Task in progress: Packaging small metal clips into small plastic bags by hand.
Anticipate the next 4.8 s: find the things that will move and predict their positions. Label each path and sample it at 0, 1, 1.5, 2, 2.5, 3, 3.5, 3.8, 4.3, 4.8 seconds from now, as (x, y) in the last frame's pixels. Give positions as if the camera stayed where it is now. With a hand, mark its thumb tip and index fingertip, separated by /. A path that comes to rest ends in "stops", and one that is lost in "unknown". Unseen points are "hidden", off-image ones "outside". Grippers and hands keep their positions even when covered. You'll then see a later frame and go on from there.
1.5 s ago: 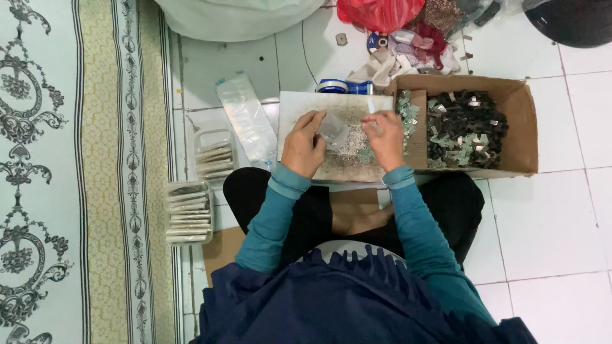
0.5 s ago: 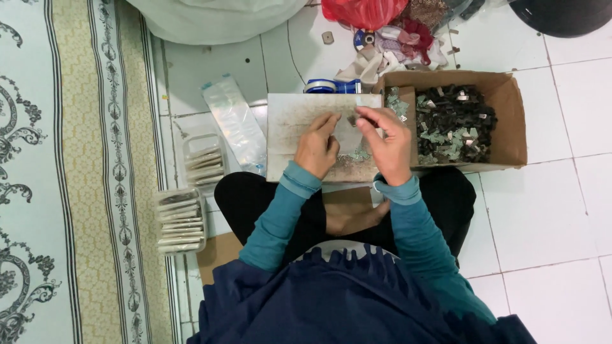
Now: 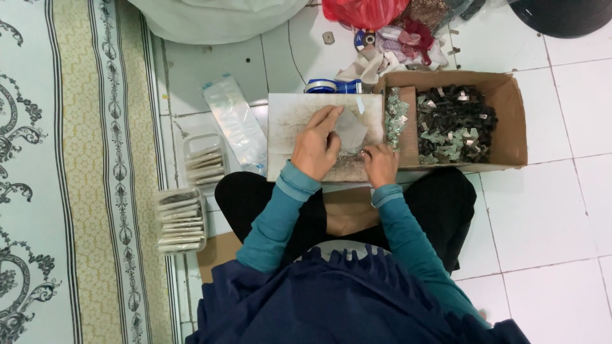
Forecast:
small clear plastic bag: (350, 130) (348, 127) (343, 130) (344, 132) (343, 127) (343, 128) (344, 124) stops
left hand: (334, 134)/(341, 104) (331, 133)/(338, 101) (328, 137)/(334, 107) (328, 138)/(333, 110) (325, 133)/(332, 102) (325, 135)/(332, 106) (326, 131)/(334, 102) (322, 128)/(328, 98) stops
right hand: (363, 155)/(366, 150) (365, 134)/(369, 129) (363, 145)/(367, 144) (362, 111)/(366, 105) (360, 145)/(364, 142) (358, 133)/(361, 131) (358, 109)/(363, 104) (354, 146)/(357, 140) (356, 139)/(361, 137) (363, 123)/(364, 116)

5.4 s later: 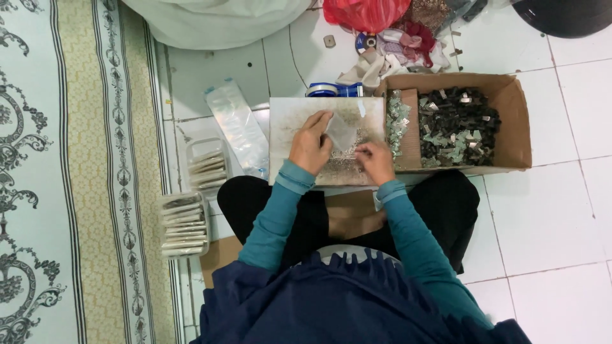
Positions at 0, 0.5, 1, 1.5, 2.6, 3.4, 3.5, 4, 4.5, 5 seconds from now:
small clear plastic bag: (341, 132) (341, 117) (342, 119) (343, 123) (343, 120) (353, 116) (355, 119) (360, 116) (340, 99) (340, 106)
small metal clip: hidden hidden (375, 151) (363, 114) hidden hidden hidden hidden hidden hidden
left hand: (326, 135)/(331, 109) (320, 126)/(328, 100) (322, 127)/(329, 100) (325, 130)/(331, 103) (324, 124)/(330, 96) (334, 124)/(347, 102) (335, 125)/(338, 98) (339, 129)/(341, 98) (328, 157)/(324, 128) (350, 134)/(340, 128)
right hand: (356, 155)/(358, 151) (371, 102)/(369, 95) (364, 159)/(372, 158) (356, 122)/(363, 120) (375, 132)/(376, 125) (334, 123)/(346, 107) (342, 119)/(345, 114) (351, 130)/(354, 126) (349, 111)/(351, 113) (334, 87)/(340, 86)

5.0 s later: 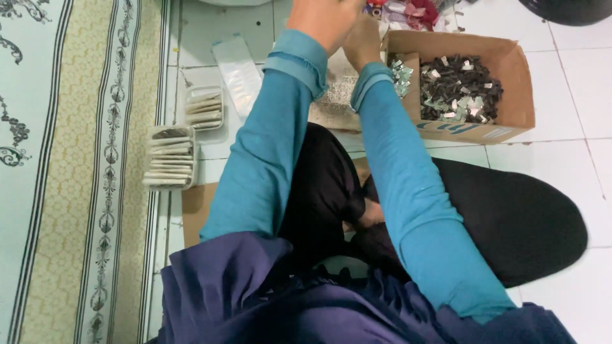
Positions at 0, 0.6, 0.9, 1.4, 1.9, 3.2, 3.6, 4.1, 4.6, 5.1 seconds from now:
small clear plastic bag: (347, 43) (347, 55) (342, 62) (343, 50) (334, 100) (337, 96) (331, 102) (329, 101) (329, 99) (337, 41)
left hand: outside/(347, 1) outside (309, 72)/(307, 64) (321, 64)/(317, 63) (316, 109)/(328, 86) (318, 112)/(321, 100) (324, 113)/(326, 107) (325, 111)/(326, 108) (322, 106)/(322, 105) (325, 30)/(325, 30)
right hand: (343, 24)/(347, 27) (364, 43)/(362, 37) (368, 47)/(364, 42) (351, 46)/(350, 40) (346, 107)/(341, 104) (351, 105)/(347, 101) (336, 113)/(334, 96) (340, 112)/(329, 95) (339, 102)/(330, 92) (352, 37)/(348, 30)

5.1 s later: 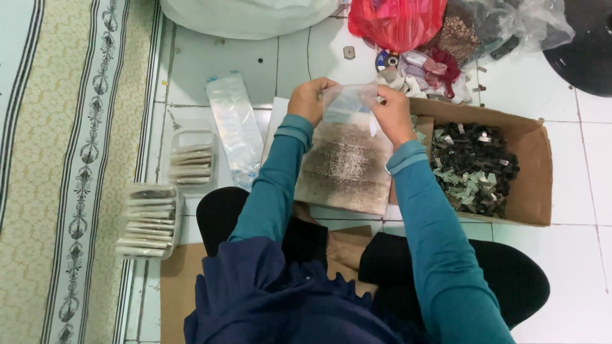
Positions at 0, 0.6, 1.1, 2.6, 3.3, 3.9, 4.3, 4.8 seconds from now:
small clear plastic bag: (349, 103) (339, 139) (337, 156) (339, 163) (338, 159) stops
left hand: (336, 92)/(336, 90) (328, 151)/(328, 144) (312, 163)/(329, 155) (326, 153)/(322, 151) (318, 163)/(328, 151) (320, 158)/(327, 149) (332, 174)/(327, 154) (335, 187)/(343, 167)
right hand: (367, 99)/(363, 91) (363, 141)/(358, 141) (353, 183)/(355, 173) (350, 173)/(350, 171) (350, 162)/(349, 153) (350, 164)/(349, 150) (354, 160)/(350, 149) (354, 161)/(349, 149)

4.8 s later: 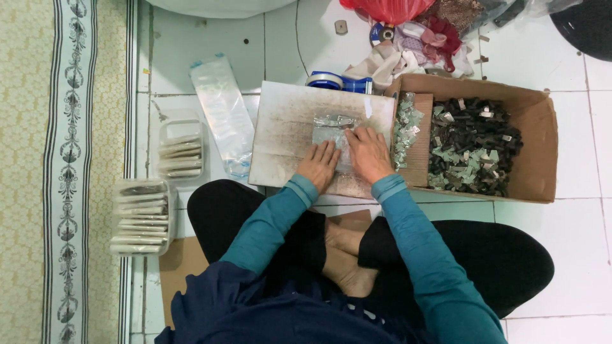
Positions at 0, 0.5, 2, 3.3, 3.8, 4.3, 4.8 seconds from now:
left hand: (332, 170)/(340, 149) (327, 161)/(335, 146) (317, 130)/(317, 126) (321, 146)/(327, 131) (325, 141)/(318, 138) stops
right hand: (351, 143)/(346, 130) (338, 146)/(344, 133) (348, 134)/(349, 132) (342, 150)/(345, 133) (343, 149)/(348, 139) (346, 145)/(347, 142) (347, 146)/(347, 142)

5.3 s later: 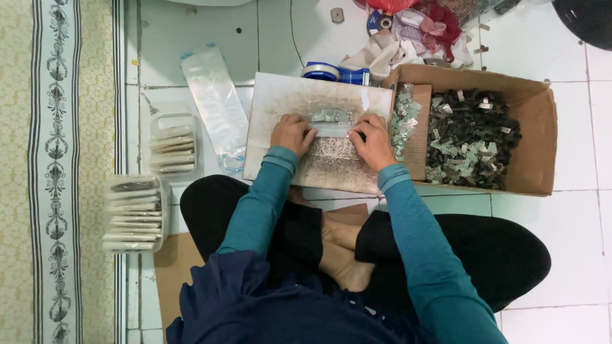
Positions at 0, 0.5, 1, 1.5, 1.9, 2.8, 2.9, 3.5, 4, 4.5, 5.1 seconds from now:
left hand: (315, 131)/(308, 132) (317, 128)/(321, 127) (321, 128)/(317, 125) (314, 123)/(318, 119) (314, 124)/(324, 122) (323, 131)/(332, 121) stops
right hand: (349, 131)/(353, 132) (349, 131)/(347, 129) (346, 132)/(347, 124) (349, 122)/(352, 121) (347, 122)/(352, 120) (359, 94)/(358, 90) (363, 78)/(360, 75) (358, 81)/(361, 82) (360, 79)/(357, 68) (376, 77)/(371, 63) (377, 73)/(372, 63)

